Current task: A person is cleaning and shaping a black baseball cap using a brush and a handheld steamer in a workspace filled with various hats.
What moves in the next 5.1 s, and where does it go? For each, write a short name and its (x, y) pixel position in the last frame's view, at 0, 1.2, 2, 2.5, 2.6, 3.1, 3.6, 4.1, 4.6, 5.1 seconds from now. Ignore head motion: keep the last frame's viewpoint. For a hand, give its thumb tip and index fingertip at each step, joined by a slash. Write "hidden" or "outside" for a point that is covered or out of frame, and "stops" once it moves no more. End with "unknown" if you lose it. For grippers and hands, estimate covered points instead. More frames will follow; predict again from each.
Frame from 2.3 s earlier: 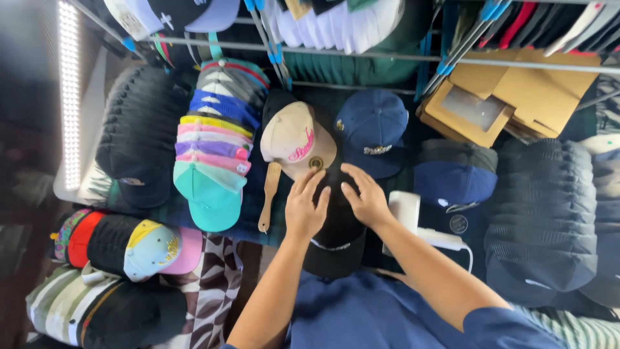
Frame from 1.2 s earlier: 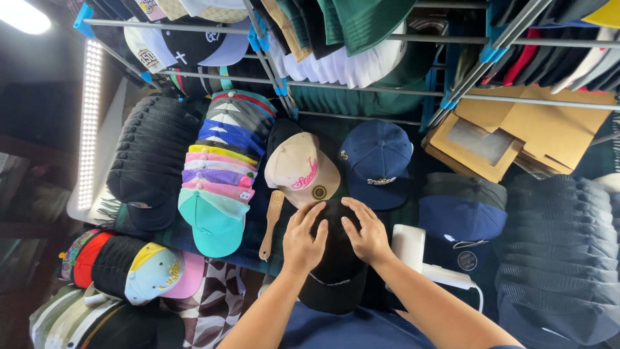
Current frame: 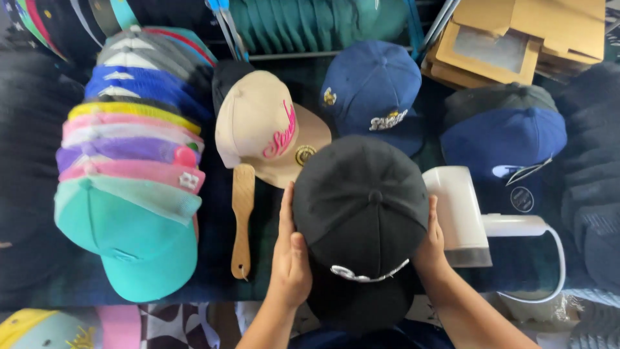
black GANG baseball cap: (361, 228) (358, 222) (358, 217) (360, 225) (361, 227) (357, 216) (357, 217) (360, 223) (359, 223) (365, 240)
left hand: (296, 237)/(288, 189) (311, 290)/(332, 291) (295, 244)/(312, 249) (297, 249)/(318, 269) (298, 255)/(320, 276) (301, 265)/(323, 282) (317, 294)/(342, 305) (317, 302)/(344, 321) (305, 261)/(330, 264) (265, 250)/(273, 220)
right hand: (414, 223)/(433, 205) (408, 280)/(395, 290) (420, 233)/(406, 226) (415, 234)/(401, 239) (416, 243)/(401, 250) (411, 263)/(393, 267) (404, 287)/(386, 281) (403, 297)/(388, 283) (413, 264)/(397, 267) (474, 259)/(482, 218)

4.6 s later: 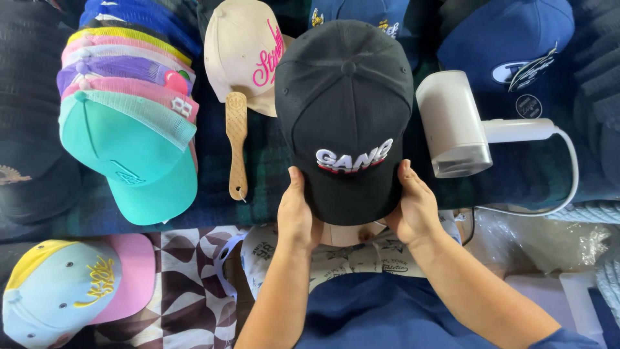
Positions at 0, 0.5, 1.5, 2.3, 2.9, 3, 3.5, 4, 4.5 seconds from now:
left hand: (293, 165)/(320, 170) (243, 131)/(251, 108) (271, 123)/(275, 98) (285, 162)/(310, 175) (304, 195)/(319, 217) (306, 204)/(325, 212) (320, 215)/(331, 208) (276, 193)/(276, 172) (288, 63)/(304, 43)
right hand: (404, 161)/(387, 165) (455, 116)/(464, 76) (416, 92)/(403, 86) (410, 172)/(391, 162) (399, 202)/(380, 191) (397, 208)/(379, 198) (393, 209)/(382, 202) (418, 207)/(406, 194) (379, 59)/(355, 39)

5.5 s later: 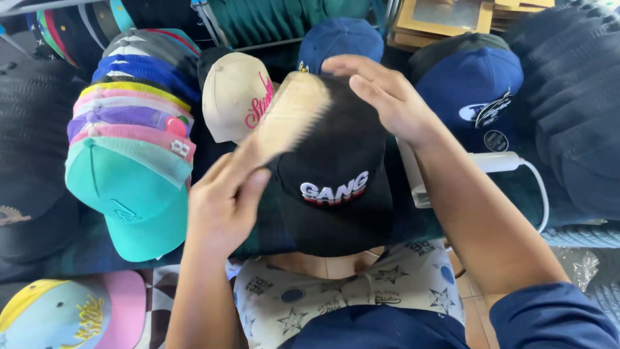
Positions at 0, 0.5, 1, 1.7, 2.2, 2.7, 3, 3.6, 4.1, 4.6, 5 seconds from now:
wooden cleaning brush: (276, 131) (303, 94) (276, 57) (259, 88) (246, 141) (279, 122) (322, 130) (330, 100) (298, 66) (279, 86) (272, 85)
left hand: (253, 168)/(245, 138) (272, 120)/(274, 89) (250, 95)/(263, 65) (238, 122)/(241, 102) (239, 168)/(234, 149) (260, 159)/(253, 131) (271, 149)/(280, 122) (295, 123)/(307, 102) (258, 88)/(270, 66) (257, 88)/(262, 78) (259, 103)/(263, 90)
right hand: (351, 81)/(331, 63) (369, 86)/(347, 80) (374, 80)/(347, 85) (361, 84)/(339, 88) (374, 76)/(344, 76) (373, 78)/(344, 79) (372, 76)/(345, 75) (371, 74)/(343, 72) (374, 74)/(347, 78) (371, 77)/(346, 82) (365, 75)/(349, 94)

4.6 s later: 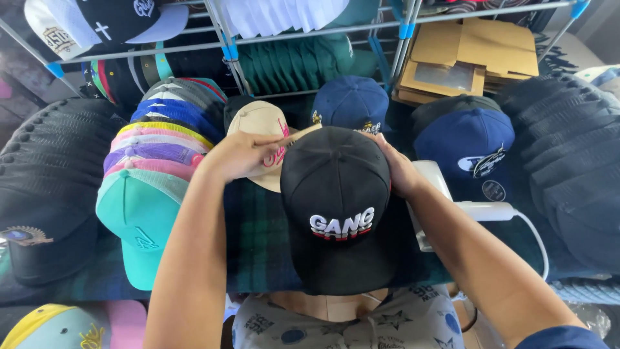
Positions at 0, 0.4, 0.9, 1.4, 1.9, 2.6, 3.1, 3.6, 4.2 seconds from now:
wooden cleaning brush: (294, 137) (287, 136) (285, 133) (265, 178) (279, 207) (266, 127) (333, 137) (382, 131) (361, 102)
left hand: (275, 138)/(279, 130) (275, 151)/(279, 139) (270, 157)/(274, 148) (256, 209)/(256, 192) (276, 244)/(269, 221) (263, 184)/(259, 159) (292, 148)/(305, 133) (275, 160)/(289, 139) (273, 165)/(288, 144)
right hand: (376, 134)/(353, 136) (369, 131)/(355, 146) (367, 137)/(356, 151) (366, 144)/(358, 158) (365, 147)/(359, 161) (354, 121)/(339, 107) (365, 143)/(341, 116) (391, 130)/(379, 119) (382, 119)/(369, 105)

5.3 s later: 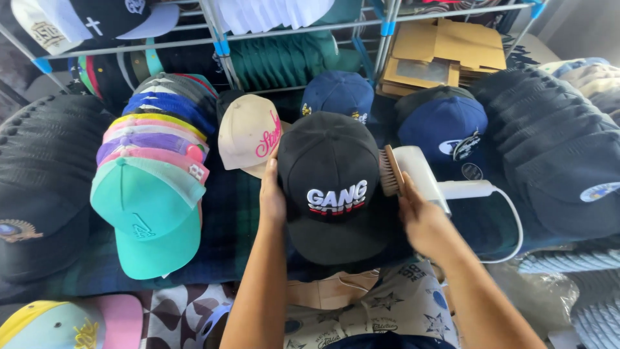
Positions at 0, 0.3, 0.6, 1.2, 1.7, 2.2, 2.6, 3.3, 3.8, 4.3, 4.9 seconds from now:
wooden cleaning brush: (393, 176) (390, 150) (424, 160) (351, 99) (350, 101) (362, 119) (388, 167) (354, 146) (361, 209) (368, 230) (398, 155)
left hand: (274, 161)/(282, 142) (273, 162)/(283, 143) (275, 162)/(284, 143) (365, 185)/(361, 159) (364, 185)/(362, 160) (362, 183)/(361, 161) (360, 180)/(361, 161) (311, 227)/(308, 212) (313, 227)/(315, 214) (318, 226)/(315, 227) (316, 227)/(318, 220)
right hand: (405, 197)/(406, 166) (393, 167)/(395, 138) (437, 203)/(430, 180) (375, 113)/(356, 104) (367, 100)/(357, 102) (368, 124)/(362, 120) (409, 160)/(386, 163) (385, 167)/(365, 148) (401, 202)/(375, 202) (409, 234)/(383, 234) (405, 199)/(405, 168)

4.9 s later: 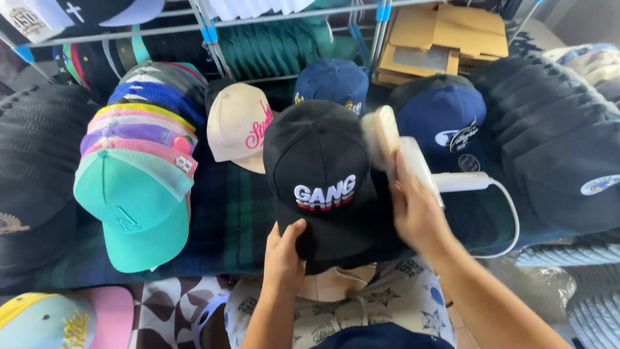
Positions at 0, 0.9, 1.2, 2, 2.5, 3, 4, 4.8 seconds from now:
wooden cleaning brush: (387, 145) (336, 77) (319, 90) (267, 140) (315, 161) (281, 108) (256, 145) (296, 173)
left hand: (302, 221)/(306, 214) (303, 222)/(308, 207) (301, 220)/(305, 209) (302, 198)/(264, 155) (295, 194)/(290, 158) (277, 137)/(287, 113) (249, 162)/(252, 151) (278, 204)/(279, 180)
right hand: (395, 192)/(395, 159) (362, 93)/(335, 83) (334, 84)/(317, 83) (316, 202)/(293, 151) (355, 97)/(330, 94) (330, 104)/(314, 102) stops

